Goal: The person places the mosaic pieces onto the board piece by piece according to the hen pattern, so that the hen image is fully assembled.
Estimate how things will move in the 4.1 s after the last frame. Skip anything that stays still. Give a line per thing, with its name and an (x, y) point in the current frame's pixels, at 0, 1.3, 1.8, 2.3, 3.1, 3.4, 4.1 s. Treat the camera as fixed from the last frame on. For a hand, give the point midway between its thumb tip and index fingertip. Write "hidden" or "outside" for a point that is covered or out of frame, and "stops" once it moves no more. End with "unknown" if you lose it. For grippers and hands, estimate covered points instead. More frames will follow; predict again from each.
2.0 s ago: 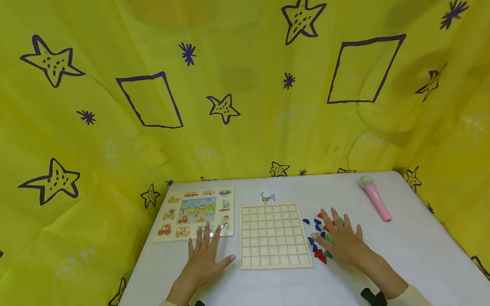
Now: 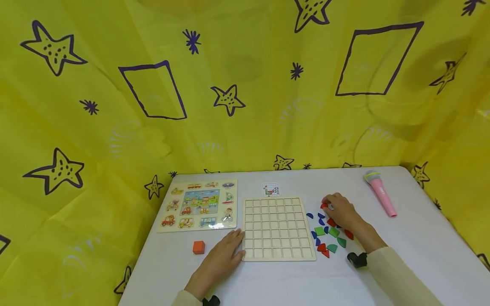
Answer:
red quarter-circle mosaic piece: (325, 205) (270, 207) (256, 210) stops
right hand: (327, 207) (272, 207) (259, 210) (259, 212) (265, 213) (280, 210) (339, 217)

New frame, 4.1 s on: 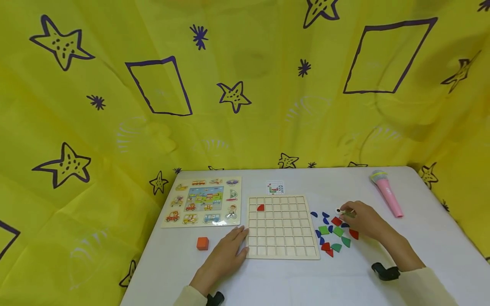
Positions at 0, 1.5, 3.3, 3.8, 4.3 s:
right hand: (344, 216) (328, 243) (329, 252) (329, 254) (332, 258)

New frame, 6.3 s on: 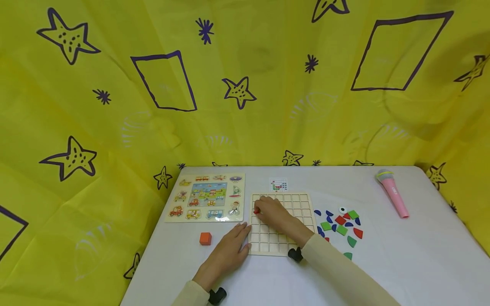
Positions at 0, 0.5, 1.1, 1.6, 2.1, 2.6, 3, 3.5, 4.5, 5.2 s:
white eye mosaic piece: (342, 209) (342, 209) (342, 209) (342, 209) (343, 209) (344, 209) (338, 205) (337, 205) (278, 210) (264, 212)
right hand: (259, 215) (257, 215) (259, 215) (265, 213) (314, 206) (346, 211) (340, 208) (341, 208) (281, 211) (267, 213)

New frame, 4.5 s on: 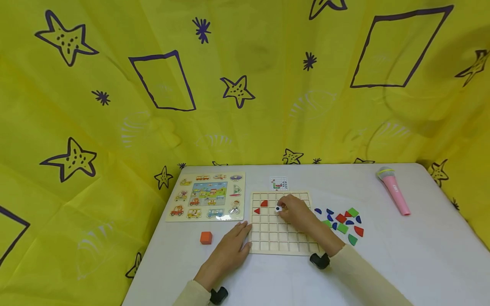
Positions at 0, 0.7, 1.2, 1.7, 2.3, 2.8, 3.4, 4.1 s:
white eye mosaic piece: (278, 208) (264, 210) stops
right hand: (282, 210) (268, 212) (267, 213) (266, 213) (266, 212) (302, 210) (331, 226) (330, 228)

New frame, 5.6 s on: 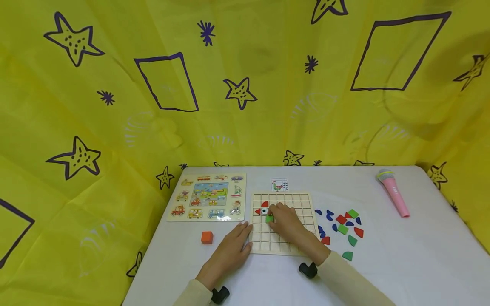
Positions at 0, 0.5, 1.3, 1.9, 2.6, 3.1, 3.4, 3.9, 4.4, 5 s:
light green square mosaic piece: (353, 213) (353, 213) (353, 213) (353, 213) (354, 213) (352, 212) (347, 211) (331, 207) (296, 214) (269, 226)
right hand: (272, 221) (269, 223) (267, 223) (295, 214) (358, 213) (356, 214) (350, 213) (335, 207) (299, 213) (271, 227)

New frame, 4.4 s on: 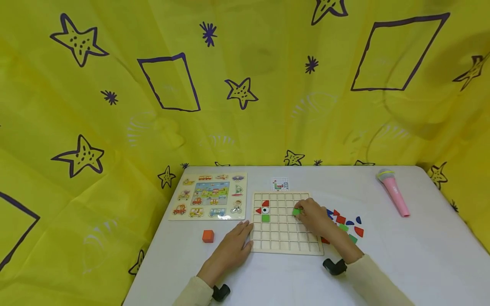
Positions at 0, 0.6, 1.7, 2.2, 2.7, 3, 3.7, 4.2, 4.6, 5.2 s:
light green square mosaic piece: (296, 212) (269, 224) (265, 226) stops
dark green quarter-circle mosaic piece: (353, 239) (353, 239) (353, 239) (353, 239) (353, 239) (353, 239) (348, 237) (326, 228) (287, 227) (266, 234)
right hand: (299, 212) (271, 226) (268, 229) (279, 228) (331, 227) (350, 237) (350, 241) (327, 233) (288, 230) (269, 240)

